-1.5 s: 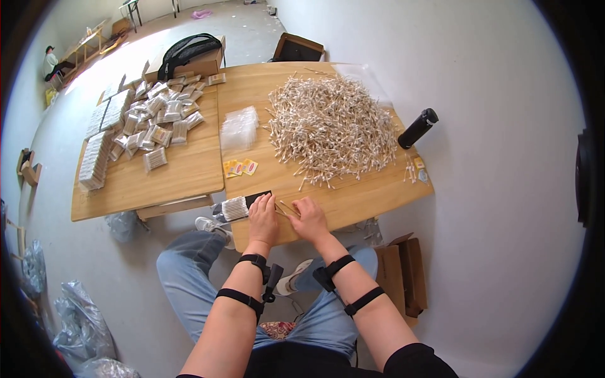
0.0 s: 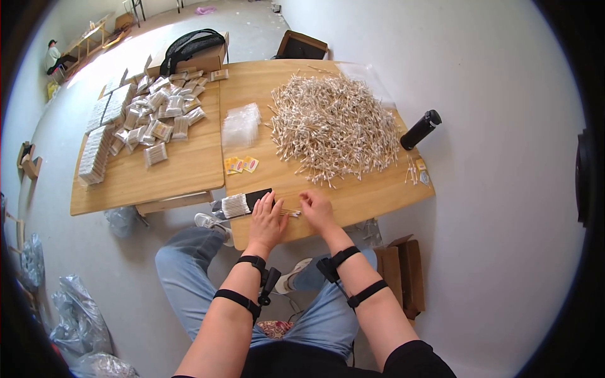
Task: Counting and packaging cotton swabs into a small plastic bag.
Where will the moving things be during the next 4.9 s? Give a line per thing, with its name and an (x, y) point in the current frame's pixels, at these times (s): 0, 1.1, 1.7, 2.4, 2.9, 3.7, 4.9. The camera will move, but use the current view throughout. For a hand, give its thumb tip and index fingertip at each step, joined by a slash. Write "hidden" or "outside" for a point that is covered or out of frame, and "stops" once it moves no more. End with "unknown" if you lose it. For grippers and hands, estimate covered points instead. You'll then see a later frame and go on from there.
right hand: (303, 202)/(303, 194) (315, 195)/(312, 191) (289, 201)/(291, 200) (311, 207)/(316, 206) (309, 188)/(312, 185) (307, 191)/(309, 187) (306, 188)/(307, 184)

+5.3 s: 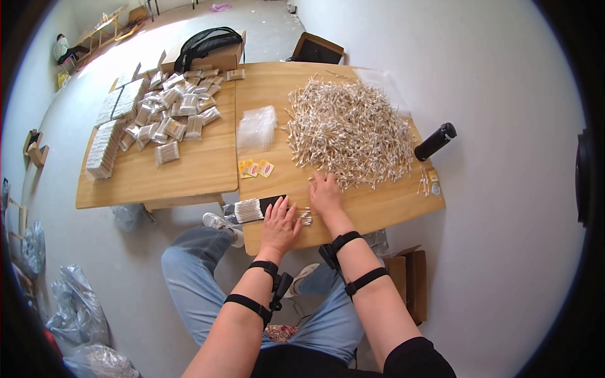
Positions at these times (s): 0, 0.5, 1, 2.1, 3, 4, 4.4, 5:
left hand: (299, 220)/(294, 205) (297, 219)/(292, 208) (296, 218)/(290, 201) (293, 213)/(286, 196) (302, 229)/(296, 208) (304, 219)/(295, 197) (304, 218)/(294, 197) (302, 223)/(295, 203)
right hand: (312, 186)/(317, 180) (310, 203)/(310, 202) (310, 205)/(305, 206) (296, 227)/(309, 202) (307, 226)/(317, 203) unknown

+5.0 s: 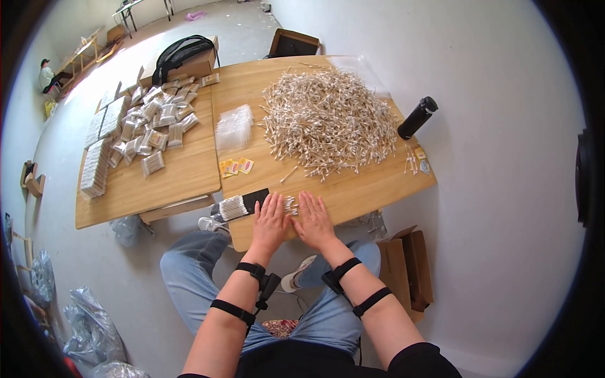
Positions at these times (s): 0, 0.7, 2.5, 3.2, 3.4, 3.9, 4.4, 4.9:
right hand: (293, 219)/(302, 194) (284, 220)/(285, 195) (302, 210)/(296, 209) (300, 210)/(294, 207) (300, 210)/(293, 204) (300, 210)/(293, 202) (296, 208)/(290, 199) (293, 206)/(290, 198)

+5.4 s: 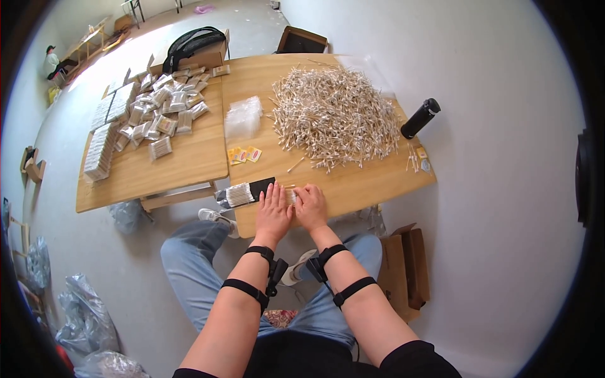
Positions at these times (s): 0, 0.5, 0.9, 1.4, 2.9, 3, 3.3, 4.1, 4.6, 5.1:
small bunch of cotton swabs: (288, 196) (288, 196) (288, 196) (269, 192) (250, 193) (249, 193) (244, 194) (244, 195) (245, 196) (241, 195)
right hand: (299, 197)/(296, 190) (302, 188)/(301, 176) (292, 208)/(292, 188) (280, 202)/(280, 181) (259, 209)/(266, 180) (258, 210)/(265, 180) (252, 211)/(260, 182) (253, 209)/(260, 181) unknown

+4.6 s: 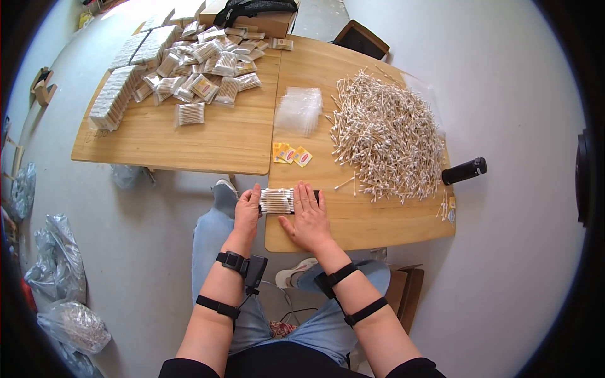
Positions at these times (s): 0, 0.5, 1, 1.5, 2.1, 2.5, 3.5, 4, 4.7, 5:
single cotton swab: hidden hidden hidden hidden hidden hidden (315, 198) (321, 258) (337, 297) (337, 298)
left hand: (256, 185)/(261, 193) (266, 197)/(264, 196) (269, 201)/(265, 196) (268, 201)/(264, 193) (265, 200)/(263, 193) (266, 200)/(263, 193) (263, 197)/(257, 192) (324, 265)/(326, 256) (341, 305)/(343, 306) (339, 306)/(346, 300)

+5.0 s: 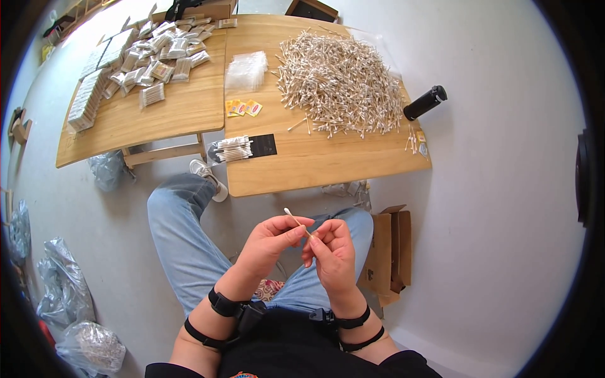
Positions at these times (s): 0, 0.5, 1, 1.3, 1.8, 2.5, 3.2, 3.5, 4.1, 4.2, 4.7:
left hand: (301, 229)/(310, 225) (298, 223)/(310, 221) (300, 223)/(311, 223) (297, 222)/(310, 222) (297, 222)/(310, 223) (296, 221)/(307, 224) (296, 220)/(306, 225) (296, 220)/(306, 225) (295, 220)/(305, 226) (295, 220)/(304, 226) (294, 216)/(298, 205)
right hand: (312, 237)/(319, 230) (308, 237)/(316, 230) (306, 236)/(315, 231) (304, 237)/(313, 232) stops

